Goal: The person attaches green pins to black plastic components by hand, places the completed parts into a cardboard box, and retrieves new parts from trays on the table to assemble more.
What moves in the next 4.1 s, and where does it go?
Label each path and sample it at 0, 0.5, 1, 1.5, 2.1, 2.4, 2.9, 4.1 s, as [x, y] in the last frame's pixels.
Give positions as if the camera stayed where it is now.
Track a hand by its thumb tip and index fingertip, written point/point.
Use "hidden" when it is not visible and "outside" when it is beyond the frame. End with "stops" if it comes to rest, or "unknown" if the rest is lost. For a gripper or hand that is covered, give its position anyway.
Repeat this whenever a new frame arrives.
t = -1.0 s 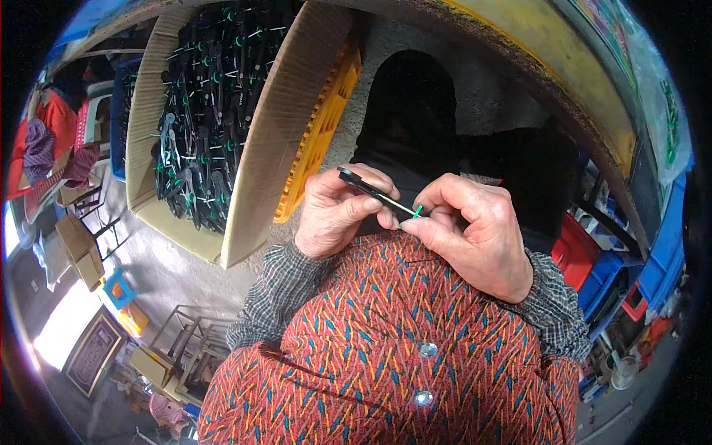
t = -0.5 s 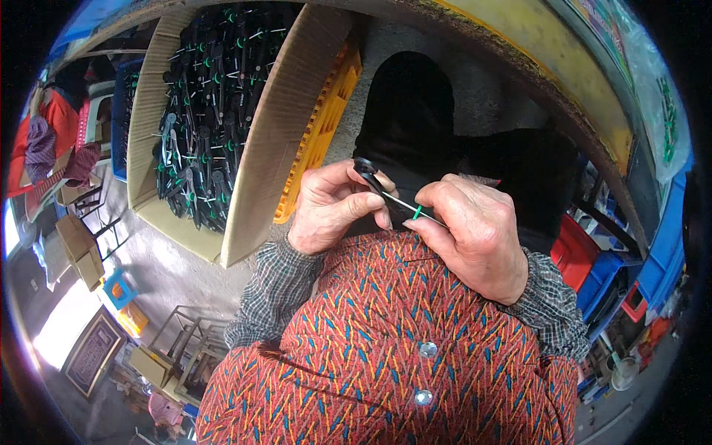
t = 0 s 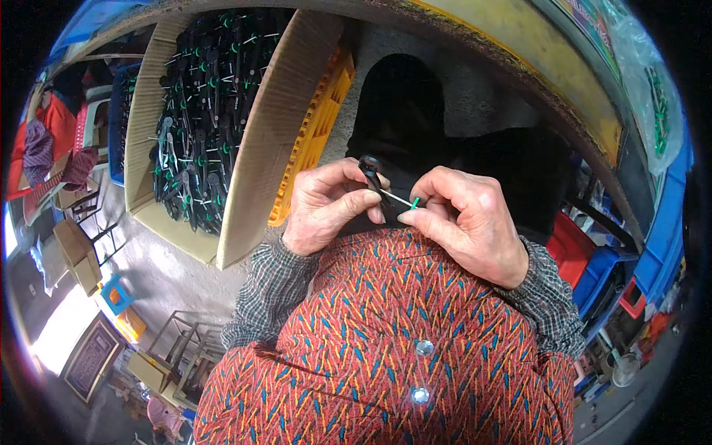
black plastic component: [373, 179] [384, 178] [381, 178] [388, 176] [394, 173] [394, 170] [432, 180] [458, 197]
metal pin with green disc: [415, 204] [419, 203] [419, 204] [426, 203] [432, 198] [433, 195] [460, 199] [471, 196]
left hand: [374, 197]/[375, 187] [382, 197]/[383, 190] [386, 202]/[382, 198] [393, 199]/[388, 196] [398, 200]/[397, 194] [400, 194]/[397, 191] [424, 207]/[420, 191] [462, 202]/[454, 191]
right hand: [414, 223]/[428, 206] [427, 208]/[432, 194] [417, 222]/[426, 193] [422, 214]/[432, 191] [427, 211]/[442, 194] [428, 212]/[438, 183] [452, 216]/[456, 199] [468, 208]/[466, 190]

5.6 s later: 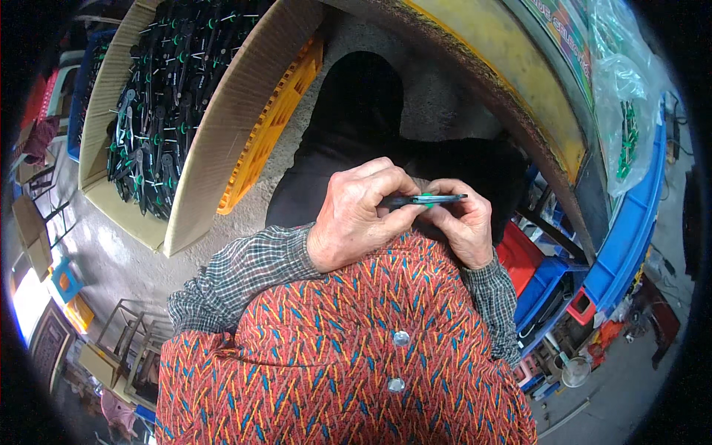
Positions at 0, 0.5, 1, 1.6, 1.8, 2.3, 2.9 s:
black plastic component: [415, 200] [416, 206] [419, 203] [433, 206] [438, 211] [447, 220] [457, 230]
metal pin with green disc: [427, 200] [430, 207] [432, 209] [442, 217] [445, 222] hidden hidden
left hand: [416, 206]/[411, 194] [416, 212]/[411, 198] [415, 213]/[410, 199] [436, 231]/[441, 207] [437, 233]/[443, 214] unknown
right hand: [426, 208]/[427, 191] [431, 207]/[429, 204] [435, 211]/[429, 206] [452, 227]/[450, 221] [457, 233]/[456, 224] [602, 269]/[604, 264] [600, 263]/[606, 266]

